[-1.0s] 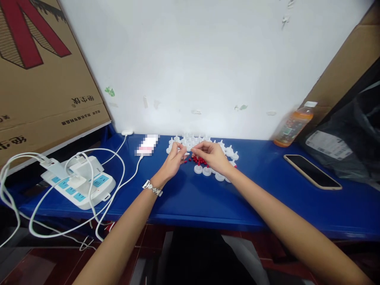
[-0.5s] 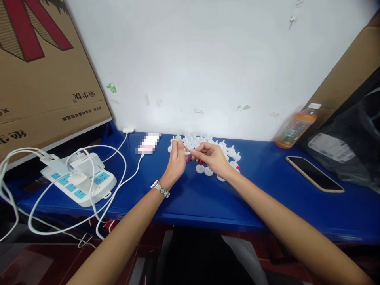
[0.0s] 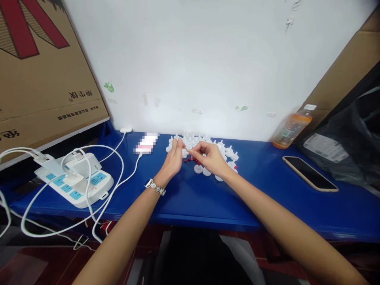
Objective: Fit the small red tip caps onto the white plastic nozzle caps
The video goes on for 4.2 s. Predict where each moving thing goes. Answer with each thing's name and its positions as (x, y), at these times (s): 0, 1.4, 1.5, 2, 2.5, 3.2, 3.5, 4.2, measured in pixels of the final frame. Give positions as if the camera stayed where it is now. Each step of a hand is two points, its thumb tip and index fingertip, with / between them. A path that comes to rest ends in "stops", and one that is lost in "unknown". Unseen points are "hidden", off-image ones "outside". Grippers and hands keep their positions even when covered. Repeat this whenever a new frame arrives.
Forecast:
white plastic nozzle cap: (185, 153) (180, 151) (181, 151) (182, 153) (188, 154) (190, 153) (192, 166) (194, 167)
left hand: (180, 139)/(184, 148) (185, 152)/(183, 156) (186, 153)/(183, 157) (186, 155)/(184, 158) (193, 158)/(193, 154) (189, 153)/(187, 141) (173, 148)/(173, 145) (179, 146)/(178, 147)
right hand: (189, 153)/(192, 157) (189, 154)/(190, 156) (190, 158)/(192, 158) (190, 155)/(191, 157) (194, 149)/(194, 151) (194, 150)/(198, 151) (194, 162)/(194, 163) (187, 160)/(187, 162)

